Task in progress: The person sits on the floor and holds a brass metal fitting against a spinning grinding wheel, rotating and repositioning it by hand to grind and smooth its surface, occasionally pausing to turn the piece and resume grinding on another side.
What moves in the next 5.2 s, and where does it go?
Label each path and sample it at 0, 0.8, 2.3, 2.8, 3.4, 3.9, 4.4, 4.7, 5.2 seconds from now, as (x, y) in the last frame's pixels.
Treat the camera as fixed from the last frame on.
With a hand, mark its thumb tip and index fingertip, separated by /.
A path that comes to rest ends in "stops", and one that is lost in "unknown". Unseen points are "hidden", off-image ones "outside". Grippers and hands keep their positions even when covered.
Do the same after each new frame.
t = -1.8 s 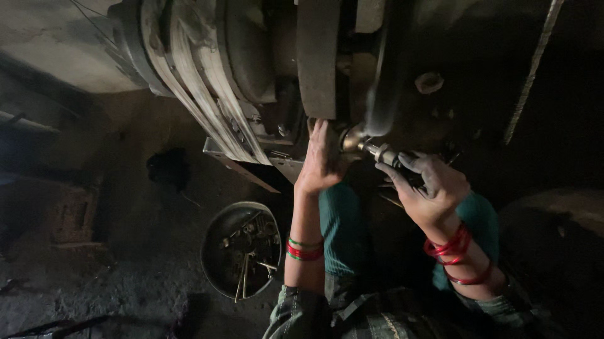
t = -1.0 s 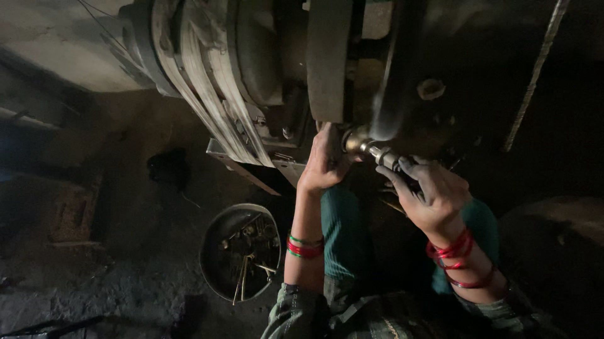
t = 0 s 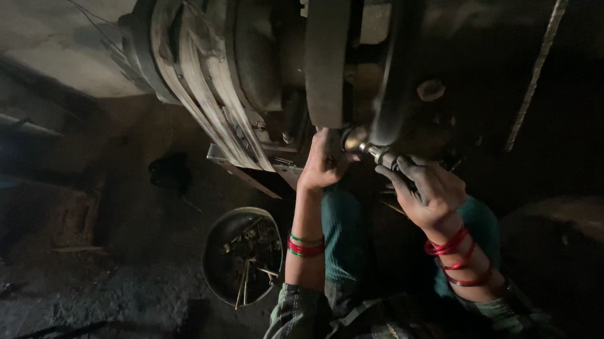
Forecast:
rounded brass fitting: (354, 140) (359, 140) (348, 133) (348, 133) (345, 148) (344, 151) (350, 147) (357, 145) (360, 175)
tapered metal rod with dark handle: (386, 158) (396, 156) (371, 154) (374, 152) (377, 161) (377, 157) (380, 148) (386, 142) (385, 169)
left hand: (360, 151)/(344, 135) (365, 156)/(351, 125) (352, 151)/(346, 123) (349, 147)/(339, 119) (350, 151)/(321, 132) (363, 155)/(337, 144) (373, 151)/(348, 139) (375, 148)/(357, 134) (381, 174)/(354, 155)
right hand: (381, 168)/(404, 165) (391, 162)/(412, 156) (367, 167)/(382, 161) (373, 162)/(386, 155) (389, 162)/(398, 168) (396, 158)/(394, 156) (394, 149)/(394, 144) (397, 141)/(400, 134) (385, 173)/(401, 162)

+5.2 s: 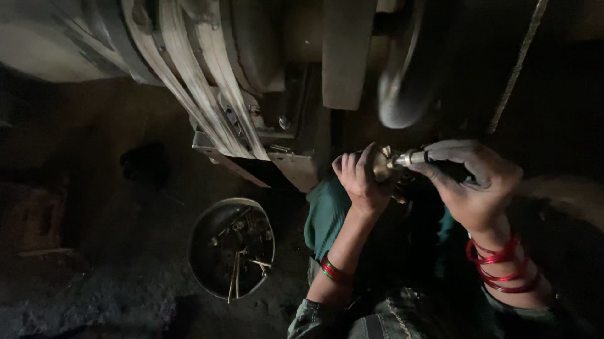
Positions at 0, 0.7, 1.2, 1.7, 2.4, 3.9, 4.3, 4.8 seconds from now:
rounded brass fitting: (382, 165) (375, 141) (373, 125) (370, 123) (371, 121) (387, 296) (428, 338) (431, 314)
tapered metal rod with dark handle: (415, 158) (418, 133) (422, 122) (416, 122) (417, 125) (342, 260) (447, 291) (464, 302)
left hand: (398, 162)/(372, 143) (393, 144)/(357, 127) (385, 132)/(358, 114) (376, 134)/(351, 111) (363, 130)/(352, 110) (348, 312)/(406, 288) (392, 302)/(441, 315) outside/(435, 298)
right hand: (415, 163)/(434, 151) (428, 134)/(445, 128) (429, 119)/(443, 116) (426, 127)/(438, 115) (429, 127)/(440, 126) (521, 325)/(525, 314) (469, 325)/outside (485, 298)/(467, 281)

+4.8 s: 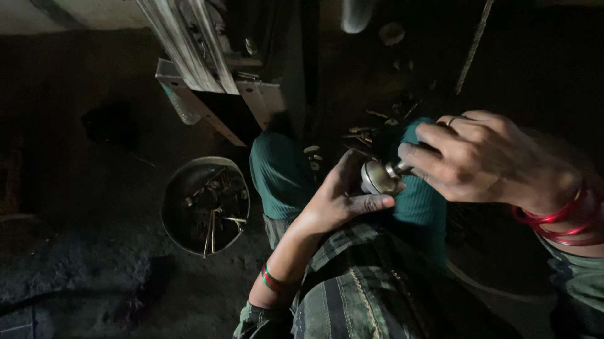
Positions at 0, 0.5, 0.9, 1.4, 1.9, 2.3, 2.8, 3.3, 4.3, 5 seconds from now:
rounded brass fitting: (378, 177) (373, 156) (359, 116) (338, 50) (332, 38) (333, 35) (332, 30) (332, 33) (332, 34) (343, 43)
tapered metal rod with dark handle: (406, 166) (398, 152) (392, 106) (373, 44) (368, 39) (367, 36) (367, 35) (369, 43) (368, 41) (379, 47)
left hand: (390, 202)/(383, 165) (374, 158)/(365, 158) (374, 136)/(353, 109) (324, 78)/(316, 40) (328, 62)/(311, 26) (331, 55)/(318, 37) (334, 49)/(327, 27) (334, 47)/(326, 16) (332, 54)/(326, 34) (341, 61)/(331, 45)
right hand: (422, 159)/(408, 147) (402, 154)/(409, 141) (385, 119)/(387, 90) (373, 55)/(387, 34) (365, 50)/(382, 30) (365, 43)/(378, 24) (364, 44)/(378, 31) (365, 52)/(383, 40) (367, 47)/(383, 40) (378, 52)/(390, 44)

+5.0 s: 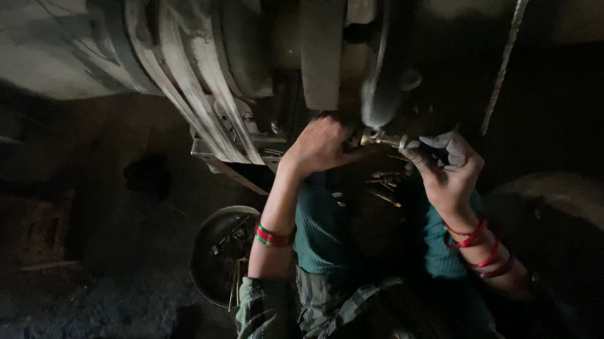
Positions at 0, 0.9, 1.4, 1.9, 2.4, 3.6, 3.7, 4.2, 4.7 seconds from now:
rounded brass fitting: (369, 137) (368, 137) (368, 137) (372, 136) (363, 135) (363, 169) (362, 167) (368, 144) (370, 138)
tapered metal rod with dark handle: (407, 144) (404, 144) (405, 147) (407, 142) (401, 140) (406, 179) (406, 175) (412, 148) (409, 137)
left hand: (367, 151)/(355, 134) (362, 159)/(347, 119) (369, 156)/(353, 124) (374, 149)/(362, 115) (363, 151)/(351, 122) (371, 179)/(347, 155) (372, 174)/(347, 154) (371, 153)/(354, 129) (372, 151)/(356, 127)
right hand: (406, 149)/(419, 142) (410, 145)/(419, 148) (412, 151)/(421, 146) (413, 144)/(421, 142) (405, 144)/(416, 144) (414, 187)/(421, 177) (414, 179)/(423, 170) (417, 157)/(430, 148) (416, 144)/(427, 136)

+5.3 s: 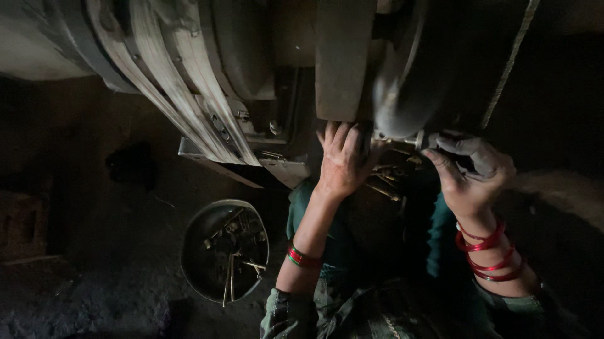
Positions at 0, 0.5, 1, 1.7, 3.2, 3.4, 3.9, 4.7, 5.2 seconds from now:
rounded brass fitting: (379, 136) (373, 144) (371, 136) (372, 223) (392, 221) (385, 203) (374, 162) (372, 156) (373, 162)
tapered metal rod with dark handle: (422, 140) (420, 155) (416, 147) (379, 257) (457, 217) (454, 204) (441, 162) (434, 160) (439, 173)
left hand: (380, 149)/(362, 128) (368, 158)/(356, 133) (371, 148)/(355, 126) (372, 243)/(375, 207) (406, 227)/(370, 199) (397, 215)/(367, 178) (378, 179)/(357, 146) (378, 174)/(364, 135) (379, 181)/(359, 146)
right hand: (429, 148)/(442, 140) (430, 166)/(444, 159) (424, 157)/(433, 144) (451, 255)/(460, 254) (444, 224)/(462, 203) (443, 211)/(461, 194) (438, 179)/(449, 155) (439, 169)/(438, 158) (464, 194)/(449, 180)

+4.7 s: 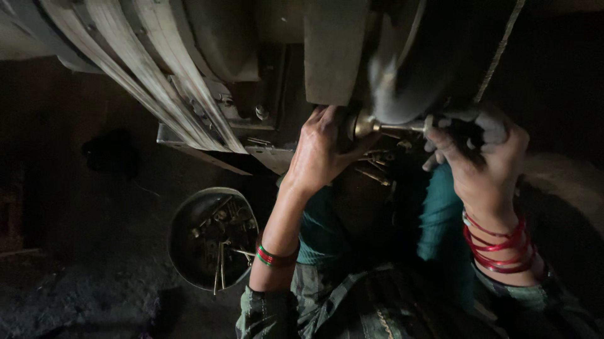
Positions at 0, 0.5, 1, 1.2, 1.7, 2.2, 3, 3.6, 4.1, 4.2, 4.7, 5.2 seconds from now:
rounded brass fitting: (364, 124) (365, 131) (366, 118) (367, 111) (366, 127) (377, 135) (351, 171) (289, 326) outside outside outside (225, 293)
tapered metal rod with dark handle: (429, 126) (434, 141) (427, 129) (426, 127) (432, 144) (439, 151) (414, 201) outside outside outside outside (391, 258)
left hand: (370, 144)/(355, 101) (371, 150)/(350, 112) (368, 134)/(361, 96) (368, 128)/(359, 95) (369, 149)/(349, 111) (383, 159)/(367, 125) (360, 187)/(330, 148) (317, 309)/(280, 300) outside/(286, 314) outside/(288, 310) outside/(285, 310) (195, 294)/(224, 273)
right hand: (434, 135)/(434, 124) (459, 162)/(444, 149) (436, 119)/(431, 124) (433, 117)/(427, 114) (447, 154)/(432, 158) (460, 166)/(441, 165) (410, 220)/(423, 219) outside outside outside outside (385, 265)/(387, 257)

